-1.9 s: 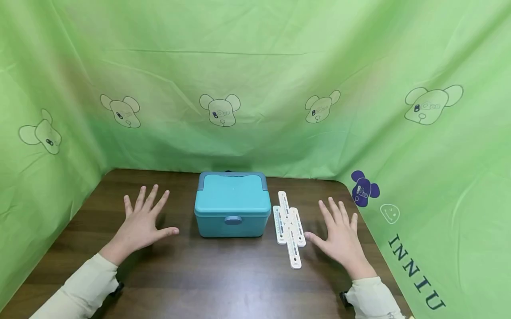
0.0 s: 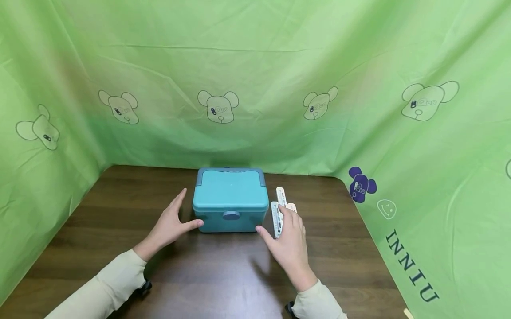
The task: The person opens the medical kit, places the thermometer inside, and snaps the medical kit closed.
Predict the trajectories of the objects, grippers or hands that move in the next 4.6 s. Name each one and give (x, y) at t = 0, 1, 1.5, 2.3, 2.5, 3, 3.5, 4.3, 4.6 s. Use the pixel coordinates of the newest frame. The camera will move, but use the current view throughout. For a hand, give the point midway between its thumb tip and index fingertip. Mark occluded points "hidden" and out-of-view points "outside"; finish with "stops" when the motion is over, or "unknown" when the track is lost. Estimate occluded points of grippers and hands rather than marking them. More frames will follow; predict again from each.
left hand: (208, 204) (214, 207) (218, 211) stops
right hand: (282, 216) (252, 220) (245, 219) (243, 216) (244, 216) (244, 218) (246, 220) stops

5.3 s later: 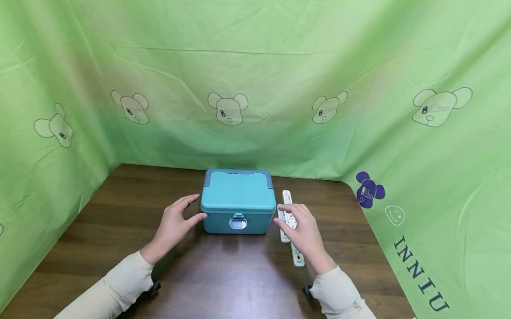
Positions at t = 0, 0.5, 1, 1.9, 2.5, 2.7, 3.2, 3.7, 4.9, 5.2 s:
left hand: (216, 206) (218, 206) (218, 202) (218, 171) (221, 162) (222, 167) (221, 170) (220, 173) (220, 182) (221, 185)
right hand: (289, 214) (287, 210) (287, 206) (291, 174) (287, 165) (286, 170) (284, 175) (284, 179) (284, 187) (284, 189)

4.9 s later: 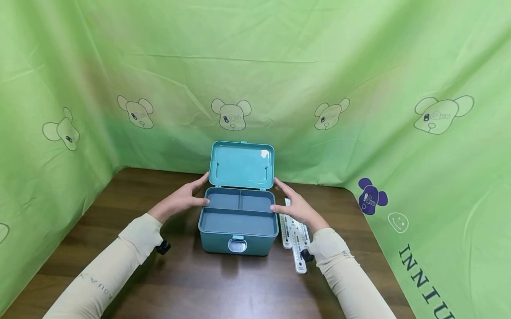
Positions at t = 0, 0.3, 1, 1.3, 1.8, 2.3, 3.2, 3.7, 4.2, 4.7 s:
left hand: (223, 185) (223, 188) (223, 192) (223, 191) (222, 194) (220, 204) (218, 215) stops
right hand: (286, 192) (286, 194) (287, 197) (287, 197) (287, 199) (291, 211) (298, 228) (316, 246) (317, 261) (316, 268)

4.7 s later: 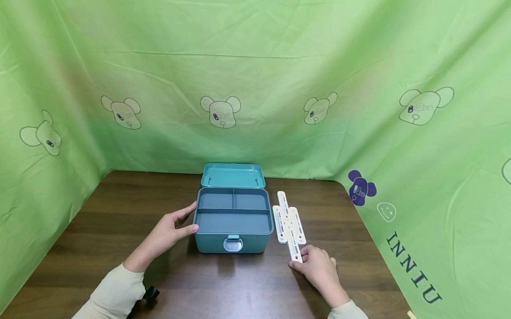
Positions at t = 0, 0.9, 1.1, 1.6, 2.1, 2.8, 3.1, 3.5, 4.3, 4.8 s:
thermometer in white case: (293, 244) (302, 230) (303, 219) (287, 206) (267, 209) (243, 220) (237, 221) (234, 222) (223, 226) (222, 227)
right hand: (309, 260) (326, 241) (329, 230) (316, 213) (296, 212) (273, 216) (267, 218) (264, 218) (253, 225) (254, 227)

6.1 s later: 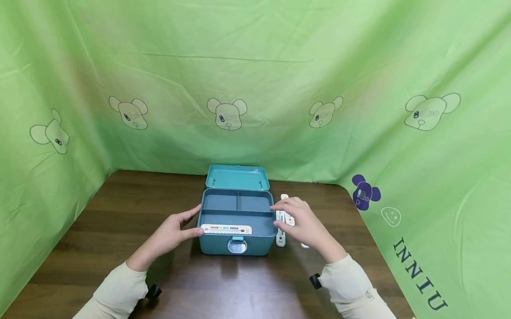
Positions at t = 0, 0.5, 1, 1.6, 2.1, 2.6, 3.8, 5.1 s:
thermometer in white case: (304, 245) (304, 245) (304, 245) (302, 229) (303, 229) (304, 226) (297, 199) (267, 215)
right hand: (286, 216) (306, 218) (315, 227) (318, 236) (319, 242) (322, 242) (323, 209) (296, 212)

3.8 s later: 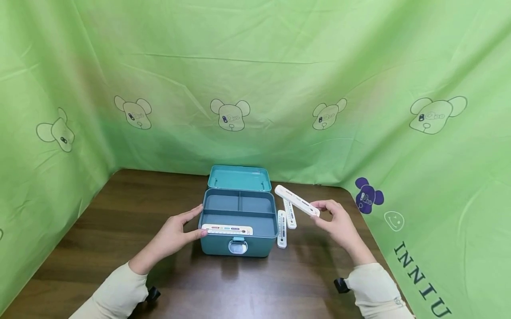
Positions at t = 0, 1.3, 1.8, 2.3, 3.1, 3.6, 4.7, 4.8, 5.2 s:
thermometer in white case: (297, 201) (267, 216) (260, 216) (248, 217) (234, 220) (231, 221) stops
right hand: (325, 212) (297, 214) (290, 213) (279, 214) (266, 221) (262, 223) (267, 219) (271, 217) (295, 207)

